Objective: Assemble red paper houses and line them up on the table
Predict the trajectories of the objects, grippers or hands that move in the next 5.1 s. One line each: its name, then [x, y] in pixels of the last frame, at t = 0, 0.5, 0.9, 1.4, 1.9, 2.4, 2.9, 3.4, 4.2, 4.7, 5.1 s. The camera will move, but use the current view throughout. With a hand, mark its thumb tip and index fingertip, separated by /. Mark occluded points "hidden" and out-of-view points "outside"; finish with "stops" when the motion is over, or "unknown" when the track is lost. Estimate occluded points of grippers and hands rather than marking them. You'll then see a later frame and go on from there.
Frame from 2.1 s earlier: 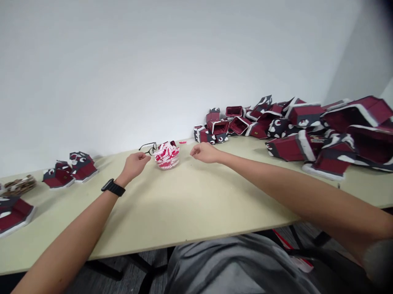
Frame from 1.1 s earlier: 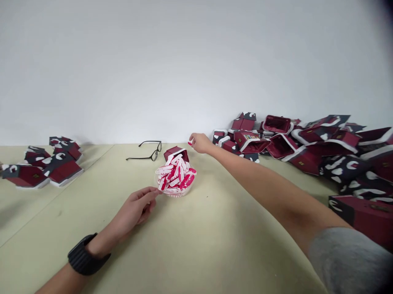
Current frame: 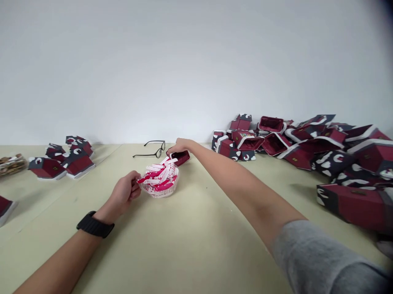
red paper house with snowy roof: [180, 157] [184, 150] [235, 173] [259, 171] [251, 176] [253, 179] [240, 200] [238, 203] [234, 215] stops
clear bowl of red and white strips: [160, 180] [159, 191] [159, 206] stops
small red and white strip: hidden hidden hidden hidden hidden [169, 172] [223, 202] [213, 203] [220, 215] [214, 206] [216, 208]
right hand: [169, 156]/[177, 154] [183, 160]/[184, 138] [249, 172]/[226, 161] [270, 175]/[260, 168] [260, 177]/[247, 171] [263, 178]/[256, 175] [256, 194]/[231, 188] [249, 208]/[233, 193] [245, 243]/[231, 191] [242, 243]/[229, 196] [242, 242]/[232, 196]

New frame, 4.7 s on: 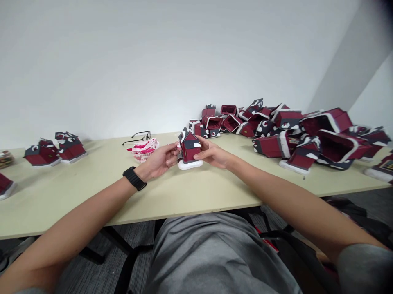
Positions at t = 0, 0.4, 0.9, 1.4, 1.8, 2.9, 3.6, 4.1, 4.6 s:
red paper house with snowy roof: [190, 149] [189, 149] [190, 150] [191, 152] [187, 159] [188, 160] [180, 159] [79, 179] [11, 167]
small red and white strip: [179, 146] [180, 146] [180, 146] [182, 148] [180, 157] hidden hidden hidden hidden
left hand: [180, 143]/[177, 151] [181, 142]/[179, 152] [181, 144]/[178, 155] [185, 144]/[181, 156] [179, 163]/[176, 162] [175, 166]/[173, 161] [188, 152]/[184, 141] [95, 170]/[91, 167] [67, 155]/[63, 152]
right hand: [194, 159]/[188, 139] [194, 159]/[189, 139] [195, 161]/[189, 138] [196, 162]/[189, 137] [196, 170]/[182, 145] [196, 173]/[181, 143] [188, 171]/[182, 146] [190, 159]/[187, 141] [191, 158]/[189, 146]

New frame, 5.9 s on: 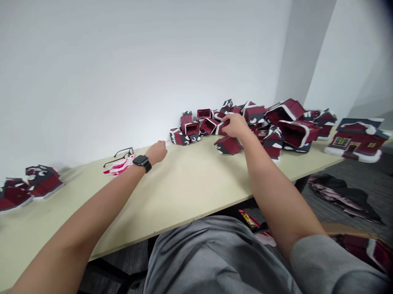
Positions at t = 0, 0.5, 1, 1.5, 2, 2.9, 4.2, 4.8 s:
red paper house with snowy roof: [229, 145] [196, 154] [186, 155] [179, 160] [177, 160] [162, 172] [146, 178] [36, 214]
small red and white strip: hidden [156, 158] [154, 159] [157, 160] [155, 160] [165, 160] hidden hidden
left hand: [166, 149]/[165, 149] [157, 162]/[159, 155] [154, 160]/[158, 160] [155, 163]/[161, 161] [157, 162]/[159, 160] [164, 166]/[167, 161] [167, 162]/[162, 151] [37, 205]/[17, 205]
right hand: [222, 130]/[220, 123] [191, 159]/[187, 136] [187, 157]/[185, 149] [183, 149]/[186, 143] [180, 165]/[184, 140] [178, 161]/[172, 161] [165, 180]/[158, 156] [173, 161]/[168, 143]

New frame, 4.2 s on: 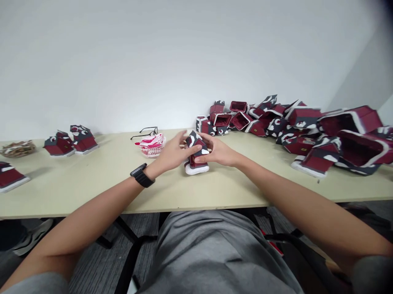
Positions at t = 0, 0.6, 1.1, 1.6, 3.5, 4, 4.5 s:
red paper house with snowy roof: [196, 153] [84, 162] [46, 152] [46, 152] hidden hidden hidden
red paper house with snowy roof: [203, 125] [203, 125] [203, 125] [203, 125] [204, 115] [201, 121] [200, 126]
left hand: [199, 145]/[194, 134] [83, 155]/[68, 151] [145, 138]/[148, 134] [163, 136]/[164, 134] [221, 113]/[218, 116] [204, 113]/[204, 115] [202, 118]/[198, 118]
right hand: [195, 162]/[190, 138] [204, 146]/[201, 128] [209, 146]/[204, 139] [210, 148]/[205, 142] [237, 112]/[238, 110] [239, 112]/[238, 107] [214, 102]/[219, 97]

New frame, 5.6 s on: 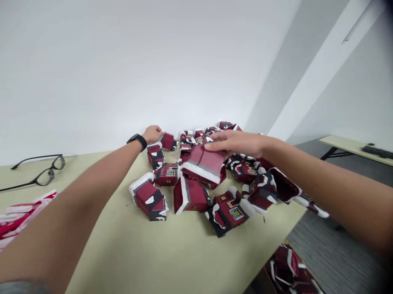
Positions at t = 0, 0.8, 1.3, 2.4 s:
red paper house with snowy roof: [204, 163] [223, 191] stops
left hand: [165, 134]/[164, 134] [183, 149]/[178, 145] [190, 158]/[189, 152] [228, 169]/[219, 156]
right hand: [203, 148]/[206, 152] [304, 152]/[301, 148] [273, 167]/[277, 157] [302, 205]/[295, 183]

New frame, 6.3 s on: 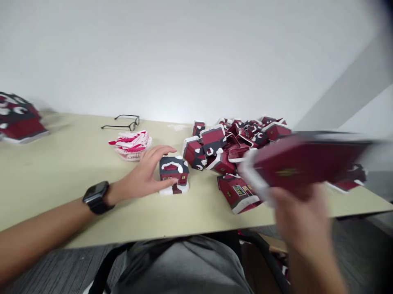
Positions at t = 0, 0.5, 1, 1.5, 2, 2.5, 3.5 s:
red paper house with snowy roof: [174, 174] [169, 190] [169, 190] [169, 190] hidden hidden hidden
red paper house with snowy roof: hidden [202, 186] [186, 193] [171, 188] [180, 161] [180, 165] [177, 169]
small red and white strip: hidden hidden hidden [126, 141] [176, 154] [172, 158] [170, 153]
left hand: [175, 177]/[174, 151] [147, 146]/[149, 135] [138, 148]/[135, 149] [130, 141]/[130, 142] [173, 154]/[180, 150] [177, 159]/[177, 156] [172, 154]/[171, 154]

